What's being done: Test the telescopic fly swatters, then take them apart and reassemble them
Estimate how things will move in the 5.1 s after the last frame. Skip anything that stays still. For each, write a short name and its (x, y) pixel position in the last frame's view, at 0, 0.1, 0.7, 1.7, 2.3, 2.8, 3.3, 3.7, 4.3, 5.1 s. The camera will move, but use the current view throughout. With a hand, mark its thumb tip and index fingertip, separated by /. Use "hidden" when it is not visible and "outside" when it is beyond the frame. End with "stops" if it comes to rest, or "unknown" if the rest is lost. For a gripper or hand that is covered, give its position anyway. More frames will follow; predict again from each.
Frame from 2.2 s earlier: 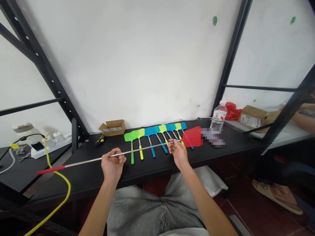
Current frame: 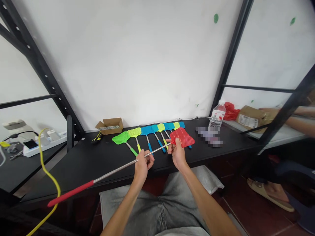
red fly swatter: (138, 159) (140, 158) (150, 147) (155, 148) (159, 147) (151, 146) (133, 145) (110, 148) (115, 145) (118, 146)
left hand: (144, 149)/(152, 160) (147, 148)/(153, 159) (101, 147)/(105, 156) (114, 149)/(116, 159) (132, 149)/(134, 161) (135, 149)/(138, 161) (141, 152)/(144, 148) (117, 155)/(111, 144) (129, 155)/(124, 149) (142, 154)/(136, 147)
right hand: (178, 138)/(168, 141) (181, 138)/(171, 140) (193, 139)/(181, 141) (190, 140)/(182, 142) (181, 138)/(172, 142) (167, 135)/(159, 139) (140, 126)/(138, 135) (157, 128)/(157, 130) (174, 137)/(176, 132) (168, 140)/(169, 134)

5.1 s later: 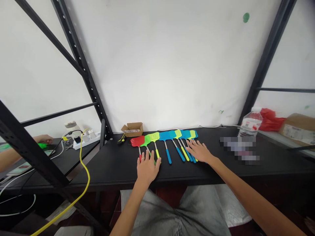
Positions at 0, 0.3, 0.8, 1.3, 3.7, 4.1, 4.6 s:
red fly swatter: (139, 149) (145, 147) (149, 145) (141, 146) (131, 152) stops
green fly swatter: (147, 146) (150, 145) (153, 144) (146, 144) (135, 151) stops
yellow fly swatter: (156, 145) (156, 145) (157, 144) (149, 145) (141, 149) stops
blue fly swatter: (166, 146) (166, 146) (160, 145) (151, 145) (143, 149) stops
blue fly swatter: (175, 144) (175, 144) (164, 144) (153, 145) (145, 149) stops
yellow fly swatter head: (178, 134) (173, 134) (166, 135) (157, 135) (151, 136) stops
blue fly swatter head: (183, 134) (178, 135) (169, 135) (159, 135) (154, 137) stops
blue fly swatter head: (187, 134) (181, 135) (171, 136) (162, 136) (156, 137) stops
yellow fly swatter head: (192, 134) (185, 134) (175, 135) (164, 136) (159, 139) stops
blue fly swatter head: (196, 134) (189, 135) (178, 136) (168, 136) (165, 142) (177, 134) (206, 121)
metal telescopic rod: hidden hidden hidden hidden (160, 152) (170, 147) (199, 142)
left hand: (160, 159)/(154, 151) (162, 158)/(157, 151) (163, 159)/(159, 150) (151, 160)/(151, 153) (158, 165)/(164, 157) (168, 159)/(167, 157) (181, 159)/(183, 158)
right hand: (187, 148)/(187, 141) (180, 148)/(180, 142) (168, 150)/(169, 144) (153, 151)/(157, 144) unknown

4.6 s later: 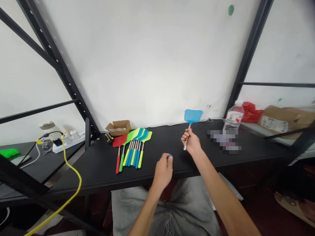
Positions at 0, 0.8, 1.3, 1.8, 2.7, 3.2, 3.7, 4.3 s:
yellow fly swatter head: (149, 136) (149, 136) (149, 136) (149, 136) (149, 136) (160, 125) (167, 121) (185, 113)
blue fly swatter head: (193, 116) (158, 135) (142, 128) (145, 137) (185, 144) (191, 143) stops
blue handle grip: (169, 156) (158, 154) (150, 153) stops
metal telescopic rod: (187, 137) (175, 165) (175, 153) (171, 146) (179, 145) (175, 139) (171, 149) (151, 149)
metal telescopic rod: hidden hidden hidden hidden hidden (158, 139) (163, 136) (181, 133)
left hand: (170, 155)/(171, 154) (161, 137)/(161, 146) (144, 128)/(144, 134) (154, 136)/(157, 144) (144, 153)/(141, 157) (160, 148)/(157, 152) (164, 147)/(161, 150) (161, 151)/(164, 156)
right hand: (186, 129)/(185, 131) (164, 143)/(165, 150) (166, 138)/(166, 140) (164, 134)/(164, 131) (194, 137)/(194, 134) (177, 143)/(176, 142) (168, 137)/(166, 140) (180, 123)/(181, 124)

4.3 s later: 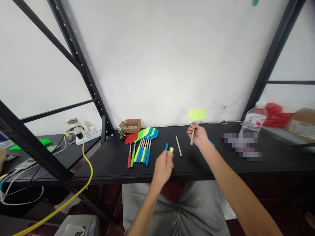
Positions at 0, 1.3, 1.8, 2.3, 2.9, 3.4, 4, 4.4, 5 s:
blue fly swatter head: (156, 133) (156, 133) (156, 133) (156, 133) (156, 133) (156, 133) (156, 132) (176, 116) (185, 108)
yellow fly swatter head: (197, 114) (146, 121) (149, 132) (188, 137) (188, 140) (193, 144) stops
metal telescopic rod: (179, 146) (179, 146) (179, 146) (179, 146) (179, 146) (161, 140) (168, 140) (167, 142) (165, 147)
yellow handle grip: (171, 151) hidden hidden hidden (154, 150) (157, 149) (166, 144) (166, 147) (165, 150)
metal telescopic rod: (193, 134) (171, 144) (178, 146) (161, 147) (161, 147) (163, 140) (170, 140) (169, 143) (167, 148)
blue handle grip: hidden hidden hidden hidden hidden hidden (150, 151) (171, 146) (163, 147)
metal telescopic rod: hidden hidden hidden hidden hidden hidden (153, 142) (173, 132) (189, 130)
left hand: (171, 151)/(173, 156) (153, 122)/(157, 127) (157, 134)/(160, 138) (156, 145)/(152, 149) (153, 158)/(147, 158) (151, 157)/(148, 160) (150, 155)/(146, 159) (170, 150)/(168, 151) (164, 153)/(162, 160)
right hand: (191, 123)/(192, 124) (173, 143)/(175, 150) (176, 138)/(175, 132) (192, 133)/(192, 128) (188, 139)/(186, 136) (157, 155)/(154, 148) (165, 154)/(164, 146) (170, 133)/(166, 137) (187, 125)/(186, 127)

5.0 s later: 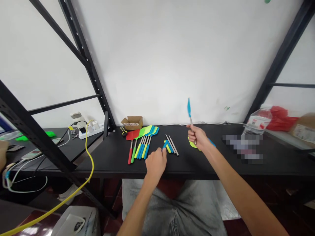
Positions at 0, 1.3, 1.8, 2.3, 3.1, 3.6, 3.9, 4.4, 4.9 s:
blue fly swatter head: (155, 130) (155, 130) (155, 130) (155, 130) (155, 130) (171, 118) (201, 112) (181, 115) (154, 131)
blue fly swatter head: (189, 108) (159, 124) (145, 126) (160, 133) (200, 143) (204, 144) stops
metal telescopic rod: (192, 129) (178, 159) (175, 141) (174, 146) stops
blue handle grip: hidden hidden hidden hidden hidden (177, 148) (187, 164) (160, 147) (160, 148)
metal telescopic rod: hidden hidden hidden hidden hidden (174, 134) (194, 131) (188, 144) (168, 141)
left hand: (166, 151)/(163, 158) (167, 127)/(171, 131) (151, 125)/(155, 130) (172, 136)/(173, 143) (152, 151)/(148, 154) (179, 153)/(177, 159) (182, 163)/(184, 178) (161, 148)/(155, 152) (165, 136)/(167, 141)
right hand: (190, 125)/(189, 127) (168, 137)/(170, 146) (176, 136)/(175, 135) (173, 133)/(172, 130) (204, 136)/(203, 135) (174, 134)/(172, 135) (192, 126)/(193, 124) (184, 128)/(180, 130) (166, 140)/(168, 148)

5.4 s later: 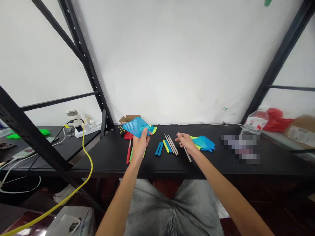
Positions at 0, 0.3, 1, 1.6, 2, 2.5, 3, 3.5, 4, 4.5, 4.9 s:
yellow fly swatter head: (154, 130) (154, 130) (154, 130) (161, 124) (177, 119) (179, 116) (175, 119) (153, 125) (153, 123) (142, 123) (169, 134)
blue fly swatter head: (137, 127) (150, 133) (199, 138) (202, 142) stops
metal telescopic rod: (185, 149) (178, 146) (175, 146) (175, 146) (175, 146) (175, 146) (175, 146) (175, 146) (175, 146) (175, 146) hidden
yellow handle grip: hidden hidden (145, 147) (157, 142) (174, 148) (151, 147) (158, 145) (158, 151) (158, 151) (158, 151) hidden
metal telescopic rod: hidden hidden (147, 139) (159, 134) (175, 135) (184, 141) (182, 146) (173, 157) (164, 137) (182, 147) (178, 150)
left hand: (146, 128)/(150, 134) (159, 136)/(162, 144) (146, 149)/(140, 149) (157, 146)/(154, 153) (175, 152)/(175, 163) (155, 151)/(151, 159) (165, 149)/(158, 145) (162, 136)/(163, 141) (159, 128)/(159, 136) (148, 127)/(148, 132) (171, 140)/(170, 148)
right hand: (176, 134)/(175, 136) (173, 136)/(174, 133) (202, 136)/(205, 131) (177, 133)/(175, 132) (173, 132)/(172, 132) (183, 128)/(180, 127) (179, 131)/(175, 133) (163, 138)/(161, 146) (163, 138)/(165, 146) (175, 135)/(176, 135) (177, 134)/(174, 132)

